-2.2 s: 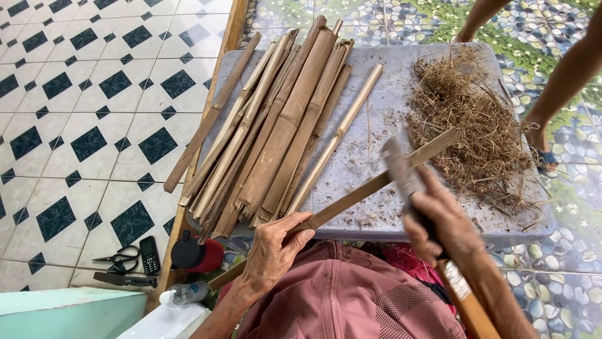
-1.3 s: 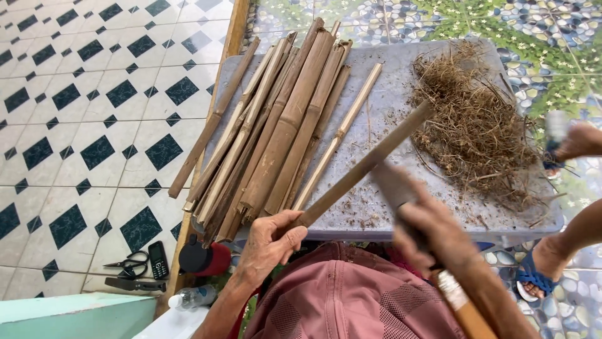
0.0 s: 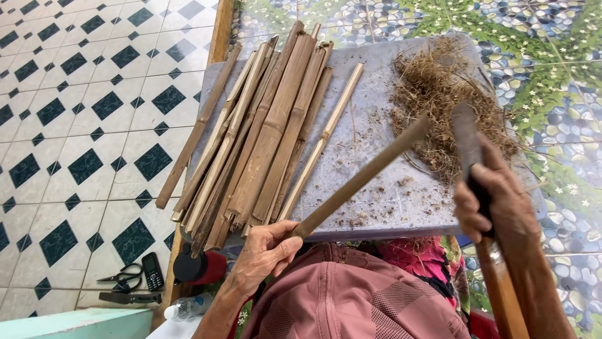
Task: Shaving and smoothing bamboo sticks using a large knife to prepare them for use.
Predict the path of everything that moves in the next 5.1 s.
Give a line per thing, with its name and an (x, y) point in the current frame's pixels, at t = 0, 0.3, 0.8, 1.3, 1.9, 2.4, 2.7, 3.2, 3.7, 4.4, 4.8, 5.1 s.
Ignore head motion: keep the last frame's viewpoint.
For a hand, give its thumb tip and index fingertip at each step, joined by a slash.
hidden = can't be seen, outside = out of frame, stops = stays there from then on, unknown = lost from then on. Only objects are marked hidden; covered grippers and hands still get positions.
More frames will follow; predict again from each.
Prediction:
large knife with wooden handle: (484, 221) (381, 274) (380, 274) (403, 253) (397, 259) (397, 258) (384, 244) (375, 230) (373, 226) (370, 220) (381, 241) (370, 274)
flat brown bamboo strip: (318, 217) (317, 216) (319, 217) (321, 218) (320, 219) (323, 225) (316, 229) (316, 234) (314, 234) (317, 232) (320, 230) (327, 217)
left hand: (302, 242)/(310, 232) (306, 232)/(317, 223) (303, 238)/(314, 223) (302, 240)/(314, 232) (303, 241)/(315, 229) (309, 243)/(317, 237) (310, 246)/(319, 236) (308, 247)/(316, 233) (306, 246)/(316, 235) (307, 245)/(316, 231) (310, 245)/(316, 238) (315, 238)/(312, 248)
right hand: (477, 167)/(468, 130) (351, 242)/(339, 196) (353, 238)/(342, 200) (381, 213)/(376, 175) (368, 217)/(363, 184) (370, 219)/(363, 179) (366, 217)/(360, 190) (368, 215)/(363, 196) (366, 215)/(356, 200) (368, 216)/(365, 197) (361, 219)/(350, 211) (340, 243)/(324, 211)

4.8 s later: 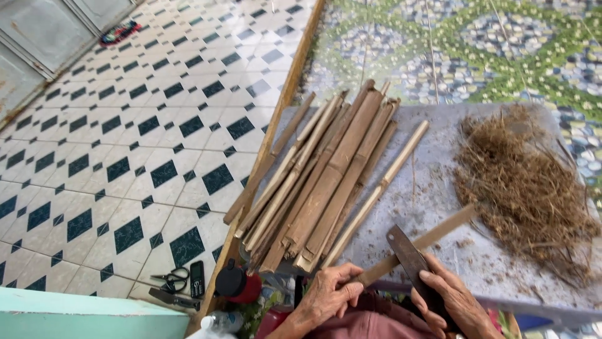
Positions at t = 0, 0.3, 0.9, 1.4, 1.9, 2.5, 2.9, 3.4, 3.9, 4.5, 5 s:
large knife with wooden handle: (435, 299) (422, 332) (431, 329) (445, 319) (437, 325) (455, 314) (448, 324) (532, 308) (442, 329) outside (447, 329)
flat brown bamboo strip: (373, 274) (382, 263) (388, 255) (385, 255) (385, 255) (382, 256) (381, 256) (376, 267) (368, 261) (376, 260) (376, 264)
left hand: (361, 287)/(368, 281) (367, 281)/(363, 290) (365, 276)/(370, 259) (363, 275)/(359, 258) (362, 275)/(362, 259) (361, 275)/(358, 256) (360, 276)/(357, 256) (356, 284)/(356, 263) (360, 278)/(365, 275) (358, 281)/(368, 272) (357, 286)/(369, 279)
right hand: (416, 273)/(405, 261) (394, 292)/(379, 256) (402, 286)/(390, 256) (420, 274)/(421, 237) (408, 281)/(396, 250) (432, 267)/(422, 231) (415, 275)/(402, 240) (513, 247)/(505, 222) (413, 285)/(405, 245) (390, 300)/(377, 264) (421, 285)/(416, 243)

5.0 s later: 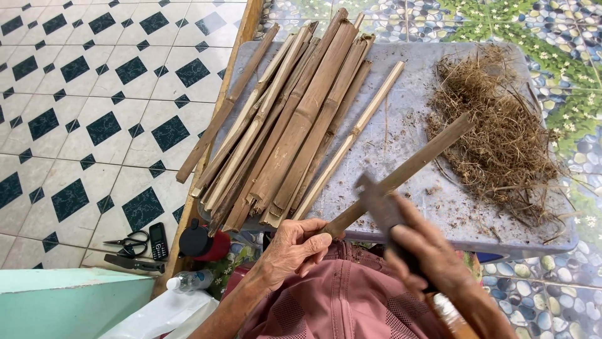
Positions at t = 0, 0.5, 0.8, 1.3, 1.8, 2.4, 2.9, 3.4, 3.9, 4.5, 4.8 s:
large knife with wooden handle: (420, 273) (481, 254) (495, 243) (400, 284) (405, 281) (489, 251) (415, 277) (414, 279) (408, 283) (457, 258) (534, 239)
flat brown bamboo strip: (350, 215) (343, 225) (341, 222) (344, 218) (344, 217) (343, 225) (358, 202) (369, 198) (365, 204) (359, 215) (350, 209)
left hand: (331, 239)/(342, 231) (326, 240)/(334, 245) (325, 235)/(332, 242) (331, 233)/(343, 220) (329, 232)/(343, 217) (326, 239)/(341, 224) (337, 228)/(338, 211) (342, 223)/(346, 205) (342, 227)/(345, 211) (340, 234)/(336, 215) (324, 233)/(324, 214)
right hand: (396, 233)/(392, 191) (469, 202)/(456, 166) (487, 191)/(491, 152) (379, 245)/(368, 204) (381, 243)/(373, 200) (473, 200)/(469, 163) (390, 235)/(388, 192) (387, 236)/(379, 196) (379, 239)/(379, 197) (438, 209)/(433, 174) (536, 178)/(523, 147)

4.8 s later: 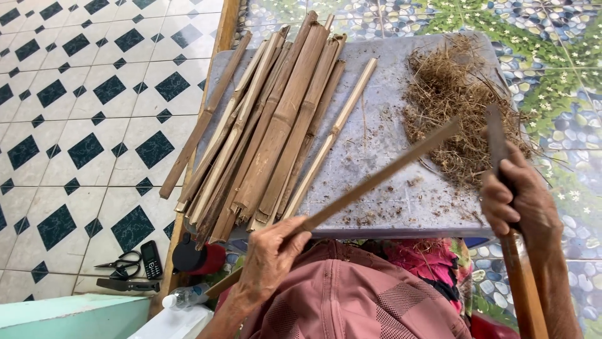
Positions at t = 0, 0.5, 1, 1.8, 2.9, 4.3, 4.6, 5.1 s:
large knife with wooden handle: (508, 221) (379, 277) (409, 260) (429, 254) (508, 220) (394, 280) (436, 251) (468, 243)
flat brown bamboo strip: (331, 209) (328, 204) (337, 206) (336, 212) (328, 223) (333, 211) (335, 217) (323, 222)
left hand: (307, 236)/(305, 217) (319, 227)/(324, 223) (316, 234)/(319, 219) (317, 238)/(315, 216) (315, 241)/(322, 229) (320, 224)/(333, 223) (319, 229)/(335, 233) (310, 232)/(324, 230)
right hand: (503, 162)/(489, 133) (350, 241)/(340, 199) (383, 216)/(373, 176) (401, 211)/(391, 174) (506, 159)/(516, 119) (363, 240)/(352, 200) (416, 207)/(407, 170) (452, 188)/(447, 152)

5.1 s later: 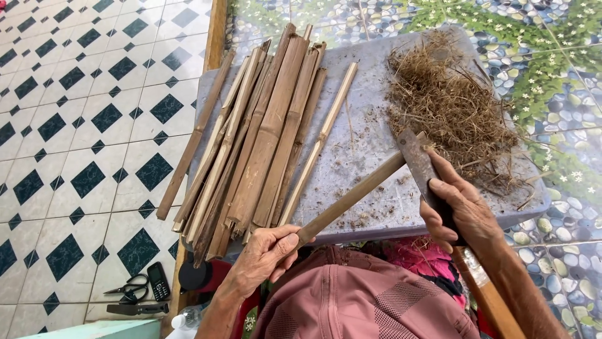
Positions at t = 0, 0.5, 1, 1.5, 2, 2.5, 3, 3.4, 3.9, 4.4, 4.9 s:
large knife with wooden handle: (455, 235) (417, 254) (377, 286) (374, 287) (374, 285) (374, 280) (377, 276) (365, 285) (385, 268) (396, 260) (389, 270)
flat brown bamboo strip: (312, 228) (317, 206) (318, 210) (322, 209) (327, 208) (328, 204) (332, 201) (336, 197) (353, 191) (316, 197) (313, 200)
left hand: (299, 239)/(315, 236) (306, 228)/(318, 210) (311, 227)/(319, 220) (310, 232)/(314, 216) (315, 231)/(318, 216) (314, 232)/(318, 220) (311, 246)/(320, 237) (305, 240)/(309, 221) (312, 239)/(312, 219) (299, 234)/(306, 220) (299, 235)/(306, 234)
right hand: (433, 182)/(427, 147) (392, 212)/(384, 179) (340, 253)/(330, 206) (341, 252)/(327, 213) (341, 248)/(328, 216) (339, 239)/(324, 219) (347, 238)/(343, 190) (331, 249)/(322, 201) (352, 226)/(351, 224) (374, 213)/(361, 171) (359, 228)/(350, 189)

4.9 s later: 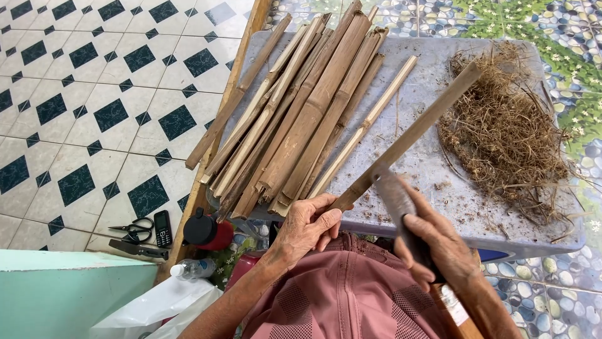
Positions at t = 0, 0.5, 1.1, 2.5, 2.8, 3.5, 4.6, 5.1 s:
large knife with wooden handle: (429, 268) (417, 275) (430, 267) (418, 270) (414, 272) (413, 273) (447, 264) (513, 245)
flat brown bamboo strip: (363, 183) (381, 186) (384, 189) (384, 194) (386, 194) (378, 195) (373, 200) (363, 205)
left hand: (342, 213)/(348, 214) (346, 216)/(353, 204) (351, 217)/(350, 228) (347, 223)/(354, 218) (348, 221)/(360, 210) (349, 218)/(360, 214) (336, 220)/(345, 210) (335, 220)/(339, 227)
right hand: (408, 220)/(402, 181) (390, 230)/(379, 196) (409, 225)/(405, 184) (395, 229)/(386, 195) (387, 233)/(380, 201) (387, 236)/(377, 202) (426, 223)/(411, 186) (505, 193)/(506, 151)

